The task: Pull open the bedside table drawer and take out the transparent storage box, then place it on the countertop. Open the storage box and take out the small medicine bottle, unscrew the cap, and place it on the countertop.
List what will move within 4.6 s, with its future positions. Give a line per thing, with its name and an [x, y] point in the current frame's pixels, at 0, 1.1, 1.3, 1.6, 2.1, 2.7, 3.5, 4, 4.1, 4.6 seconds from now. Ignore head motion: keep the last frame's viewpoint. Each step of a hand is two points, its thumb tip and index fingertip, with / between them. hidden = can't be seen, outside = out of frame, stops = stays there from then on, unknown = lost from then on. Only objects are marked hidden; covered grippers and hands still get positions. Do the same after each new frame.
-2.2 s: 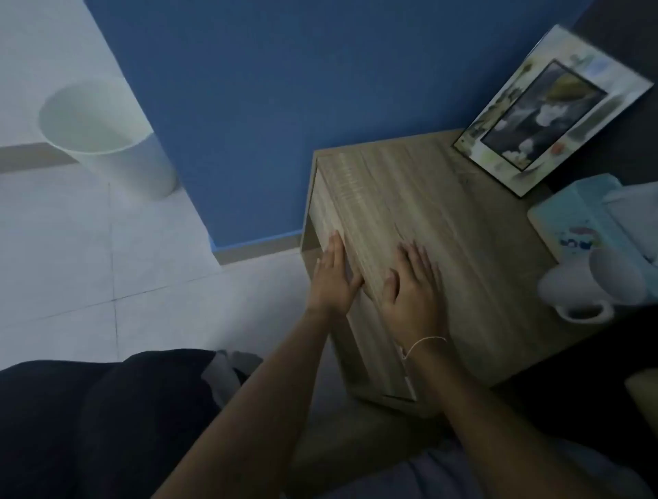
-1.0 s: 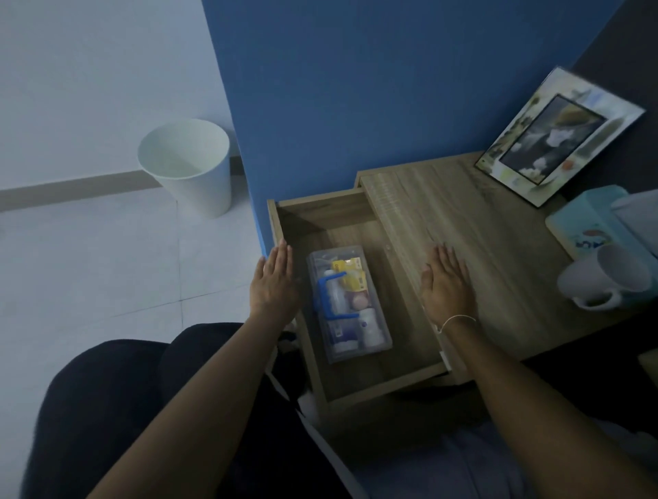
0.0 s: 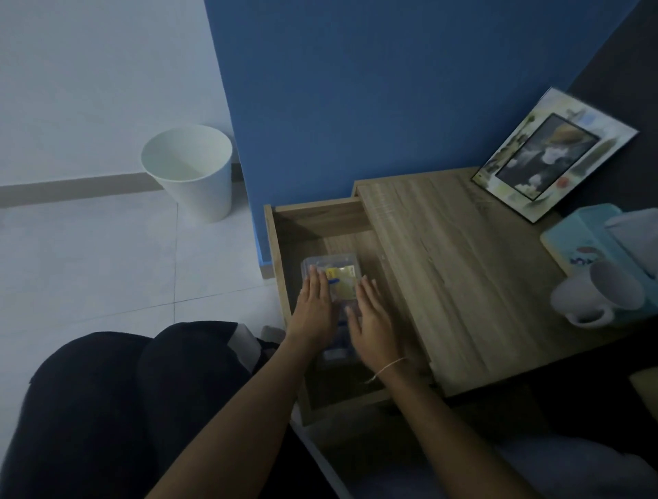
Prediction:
clear storage box with blue handle: [337, 305] [341, 289] [341, 288] [341, 289] [349, 245] [441, 220] [450, 189] stops
pink bottle cap: [354, 300] [354, 300] [354, 300] [354, 300] [357, 247] hidden hidden hidden hidden hidden
left hand: [341, 301]/[320, 268] [334, 259]/[324, 245] [335, 251]/[315, 244] [339, 254]/[319, 242] [337, 195]/[316, 185] [412, 190]/[393, 175] [428, 191]/[429, 164] [410, 190]/[399, 175] [413, 192]/[400, 187] [427, 199]/[416, 206]
right hand: [348, 307]/[359, 279] [322, 340]/[358, 290] [319, 343]/[355, 291] [320, 347]/[352, 292] [325, 311]/[365, 242] [428, 283]/[461, 213] [462, 211]/[479, 191] [459, 204]/[480, 183] stops

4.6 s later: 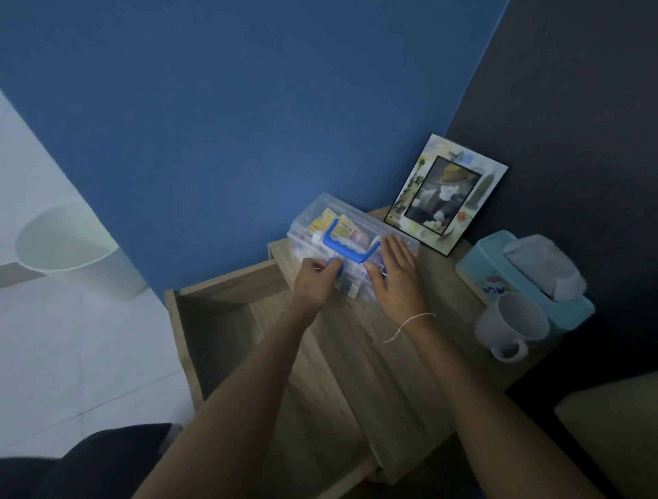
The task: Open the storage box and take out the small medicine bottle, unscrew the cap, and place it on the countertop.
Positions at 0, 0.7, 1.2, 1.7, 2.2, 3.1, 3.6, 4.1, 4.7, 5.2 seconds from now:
clear storage box with blue handle: [351, 247] [351, 247] [350, 249] [357, 261] [363, 250] [356, 261] stops
left hand: [338, 259]/[329, 265] [336, 257]/[330, 263] [313, 262]/[285, 234] [315, 231]/[301, 192] [323, 240]/[299, 207] [320, 257]/[303, 231] [318, 264]/[300, 233] [321, 296]/[314, 261] [325, 312]/[320, 275] [347, 251]/[350, 232]
right hand: [368, 261]/[385, 235] [368, 262]/[385, 236] [368, 264]/[404, 236] [400, 250]/[436, 239] [400, 221]/[449, 192] [377, 254]/[410, 232] [376, 264]/[404, 239] [377, 292]/[394, 265] [354, 356]/[362, 330] [355, 348]/[368, 330]

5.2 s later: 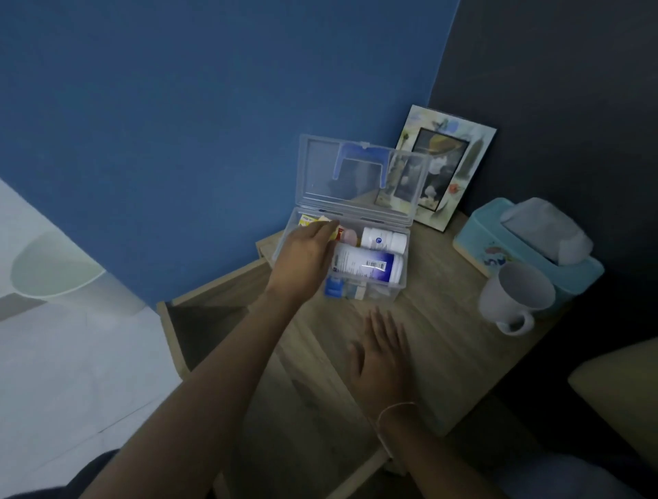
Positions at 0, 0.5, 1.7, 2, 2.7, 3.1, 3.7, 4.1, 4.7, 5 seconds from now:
small clear medicine bottle: hidden hidden [345, 388] [358, 393] [384, 399] hidden hidden hidden [414, 379] [415, 375]
pink bottle cap: [349, 237] hidden [353, 369] [364, 373] [385, 380] [397, 368] [400, 364] [394, 366] [408, 361] [379, 351]
left hand: [332, 241]/[333, 220] [355, 239]/[349, 214] [363, 394]/[362, 359] [368, 397]/[371, 361] [391, 403]/[402, 365] [418, 384]/[390, 362] [419, 380]/[399, 354] [423, 375]/[389, 348] [416, 367]/[401, 353] [387, 355]/[373, 345]
right hand: [353, 340]/[366, 319] [352, 341]/[367, 319] [361, 365]/[341, 366] [374, 371]/[348, 372] [396, 372]/[367, 373] [411, 363]/[385, 366] [408, 367]/[394, 364] [405, 371]/[388, 363] [417, 368]/[405, 361] [415, 370]/[405, 363]

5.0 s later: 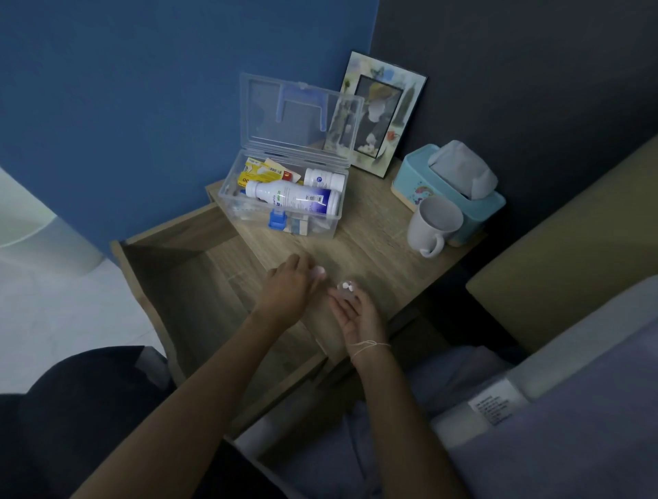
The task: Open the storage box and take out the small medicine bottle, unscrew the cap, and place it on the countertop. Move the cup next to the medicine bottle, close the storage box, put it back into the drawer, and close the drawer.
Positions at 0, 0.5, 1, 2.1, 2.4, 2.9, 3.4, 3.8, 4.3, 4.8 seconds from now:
small clear medicine bottle: [347, 289] [346, 301] stops
pink bottle cap: [318, 274] [317, 289] [322, 292] stops
white mug: [434, 225] [434, 225] [434, 225] [434, 225] [434, 225] [434, 225] [416, 233] [368, 255] [364, 260] [352, 260]
left hand: [322, 273]/[312, 268] [318, 295]/[315, 280] [312, 320]/[323, 293] [315, 323]/[319, 286] [307, 302]/[307, 269] [296, 271]/[289, 242] [295, 271]/[288, 244] [295, 271]/[289, 244] [292, 266]/[285, 239] [255, 174]/[245, 145]
right hand: [346, 285]/[340, 283] [336, 303]/[347, 295] [330, 311]/[347, 293] [332, 312]/[352, 289] [346, 276]/[375, 259] [413, 236]/[460, 233] [399, 239]/[422, 240] [352, 272]/[374, 263] [355, 266]/[406, 256] [312, 150]/[342, 119]

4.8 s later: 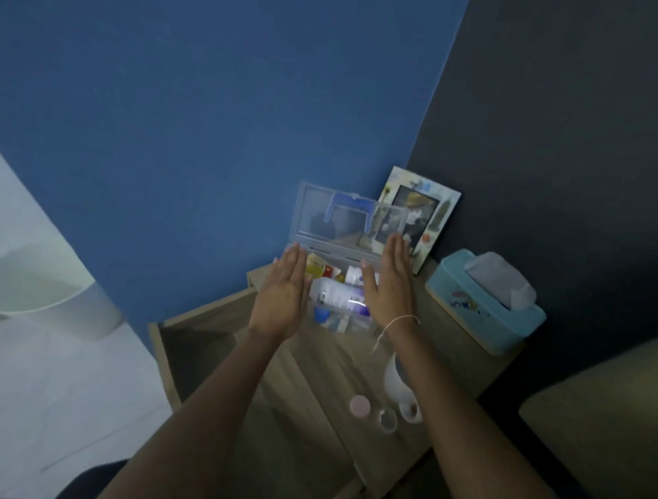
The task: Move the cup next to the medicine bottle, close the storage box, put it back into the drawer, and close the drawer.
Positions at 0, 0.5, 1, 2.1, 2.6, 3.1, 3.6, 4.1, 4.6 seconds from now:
clear storage box with blue handle: [337, 286] [337, 284] [334, 288] [327, 289] [326, 288] [325, 285] [309, 296] [290, 306] [208, 373]
left hand: [308, 276]/[301, 248] [291, 269]/[276, 247] [286, 265]/[266, 237] [321, 315]/[309, 267] [323, 311]/[308, 271] [321, 312]/[306, 267] [305, 311]/[267, 295] [273, 298]/[252, 287] [195, 352]/[187, 331]
right hand: [365, 259]/[395, 233] [382, 216]/[396, 204] [368, 281]/[376, 254] [358, 320]/[376, 265] [359, 319]/[375, 266] [355, 316]/[374, 266] [343, 284]/[352, 268] [313, 290]/[327, 274] [243, 341]/[261, 325]

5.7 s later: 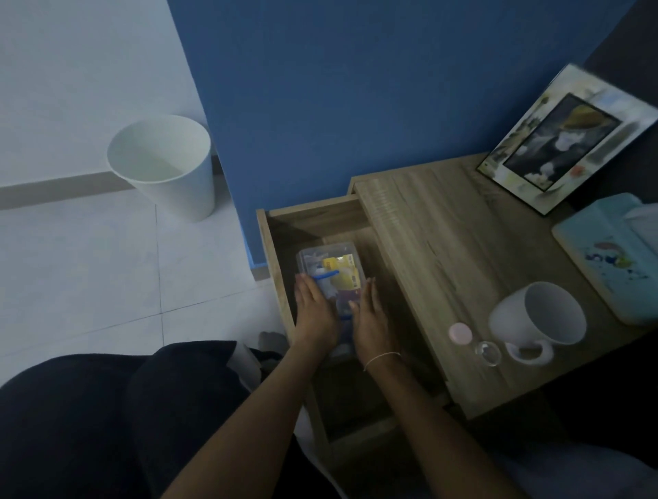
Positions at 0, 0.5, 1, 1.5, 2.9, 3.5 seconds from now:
wooden drawer: [344, 314] [344, 314] [344, 314] [348, 313] [387, 308] [395, 306]
left hand: [339, 299]/[304, 272] [341, 304]/[326, 269] [340, 305]/[323, 270] [300, 270]/[267, 247] [362, 248]/[364, 234] [370, 254]/[372, 233]
right hand: [350, 303]/[368, 277] [338, 331]/[350, 289] [340, 331]/[347, 289] [384, 238]/[394, 211] [393, 236]/[398, 211] [392, 237]/[396, 211]

